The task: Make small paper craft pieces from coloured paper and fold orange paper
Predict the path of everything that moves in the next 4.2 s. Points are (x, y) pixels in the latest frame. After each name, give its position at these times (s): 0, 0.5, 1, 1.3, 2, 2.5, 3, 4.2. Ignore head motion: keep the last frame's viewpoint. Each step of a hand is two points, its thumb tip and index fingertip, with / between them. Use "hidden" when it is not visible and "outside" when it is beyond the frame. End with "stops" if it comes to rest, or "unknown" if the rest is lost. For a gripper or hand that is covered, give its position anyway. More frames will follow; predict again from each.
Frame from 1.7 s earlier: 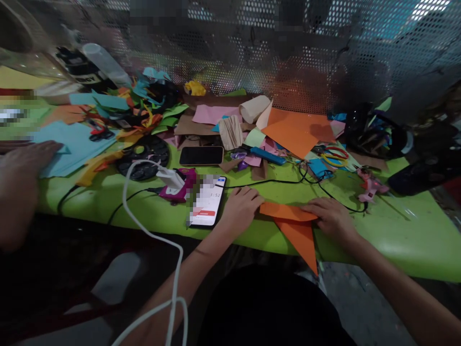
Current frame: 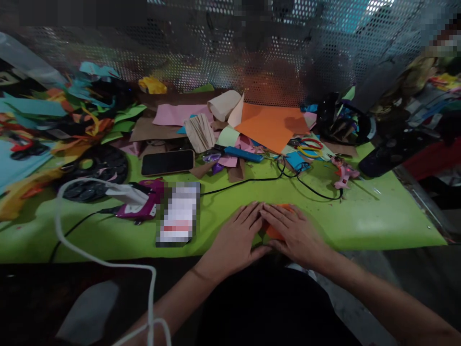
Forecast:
folded orange paper: (277, 225) (276, 224) (269, 223) (283, 219) (263, 208) (278, 186) (274, 186) (280, 214)
left hand: (271, 248)/(269, 212) (256, 242)/(253, 210) (241, 227)/(241, 203) (230, 214)/(227, 195) (269, 184)/(271, 183) (288, 180)/(282, 180) (279, 177)/(275, 179) (280, 206)/(287, 199)
right hand: (269, 239)/(261, 210) (287, 228)/(281, 208) (283, 252)/(274, 217) (295, 231)/(282, 215) (272, 216)/(271, 187) (300, 173)/(296, 182) (291, 170)/(290, 166) (300, 164)/(288, 154)

